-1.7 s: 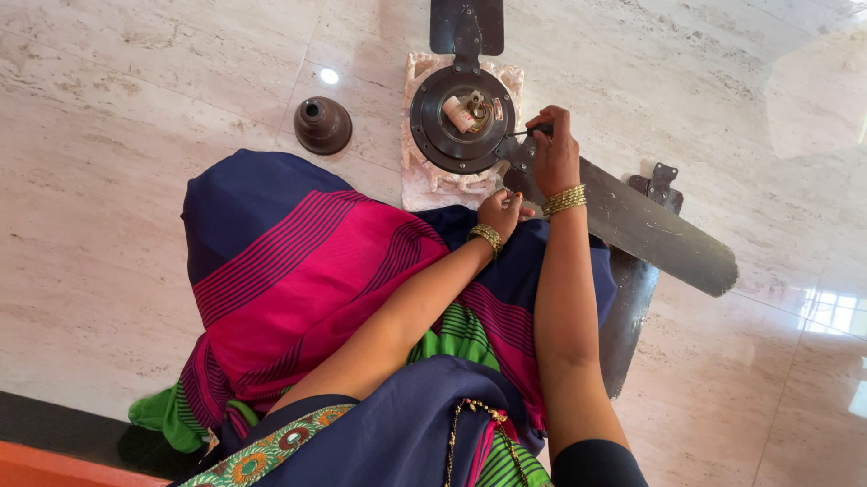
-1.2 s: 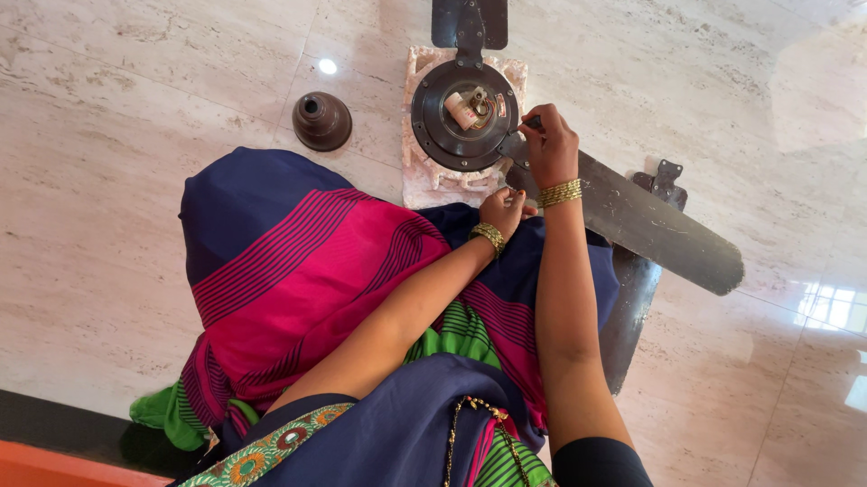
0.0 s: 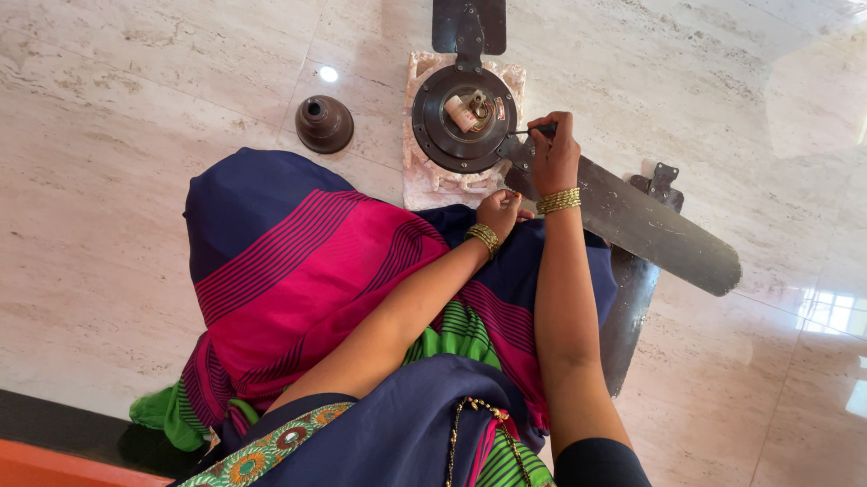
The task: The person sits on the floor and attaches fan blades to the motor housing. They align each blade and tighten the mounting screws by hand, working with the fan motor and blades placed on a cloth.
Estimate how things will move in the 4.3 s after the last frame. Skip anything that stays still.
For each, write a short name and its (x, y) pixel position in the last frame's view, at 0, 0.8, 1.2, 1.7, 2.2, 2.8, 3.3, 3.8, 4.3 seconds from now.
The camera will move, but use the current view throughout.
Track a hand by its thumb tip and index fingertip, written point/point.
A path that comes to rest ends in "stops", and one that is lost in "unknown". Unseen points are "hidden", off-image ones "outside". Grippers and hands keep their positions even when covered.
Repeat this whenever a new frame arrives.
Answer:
black-handled screwdriver: (536, 130) (533, 128) (551, 144) (569, 143) (562, 143) (559, 144) (565, 146) (516, 170) hidden
left hand: (521, 193)/(524, 201) (514, 200)/(521, 204) (492, 197)/(492, 196) (514, 204)/(511, 207) (512, 205)/(510, 209) (511, 202)/(510, 205) (503, 206)/(507, 206) (501, 153)/(491, 148) (485, 171)/(492, 163)
right hand: (539, 128)/(545, 122) (527, 127)/(537, 126) (559, 138)/(572, 141) (581, 137)/(593, 141) (575, 135)/(586, 139) (571, 135)/(581, 139) (584, 135)/(590, 134) (508, 157)/(507, 151) (513, 149)/(518, 143)

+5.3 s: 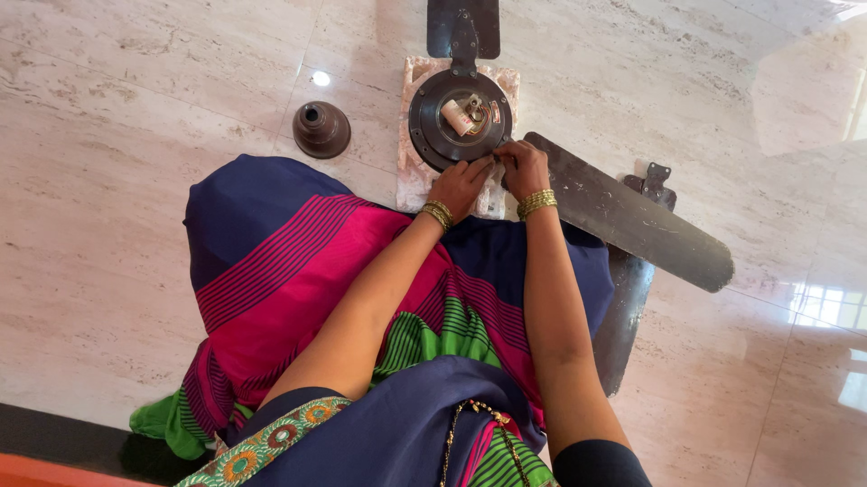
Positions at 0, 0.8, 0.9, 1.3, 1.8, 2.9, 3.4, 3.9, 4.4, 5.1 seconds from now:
black-handled screwdriver: hidden (534, 167) (544, 171) (545, 157) (531, 141) (517, 147) stops
right hand: (505, 154)/(500, 148) (534, 147)/(541, 137) (555, 155)/(565, 136) (552, 141)/(563, 129) (542, 145)/(549, 122) (520, 145)/(524, 129) (522, 148)/(524, 117) (522, 147)/(523, 114) (515, 145)/(515, 115) (510, 141)/(519, 115)

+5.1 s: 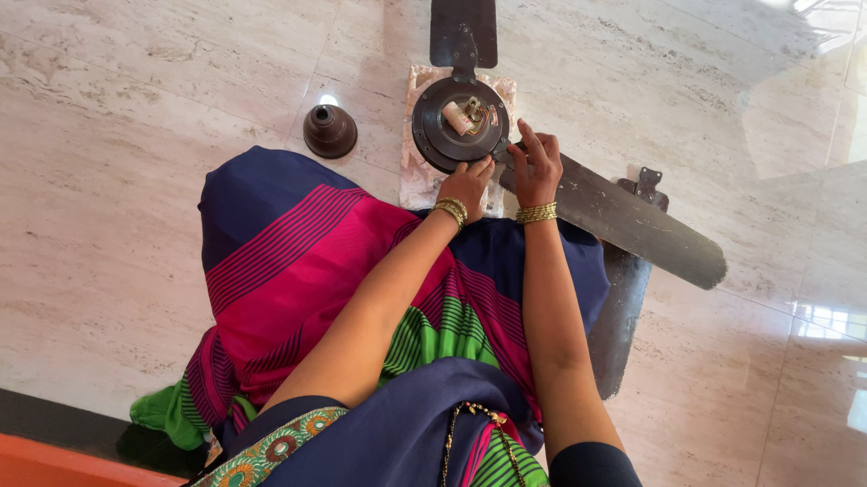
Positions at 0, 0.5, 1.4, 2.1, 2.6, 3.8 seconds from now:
right hand: (513, 144)/(522, 118) (513, 145)/(517, 127) (537, 146)/(528, 130) (518, 147)/(521, 124) (507, 146)/(523, 144) (527, 146)/(535, 149)

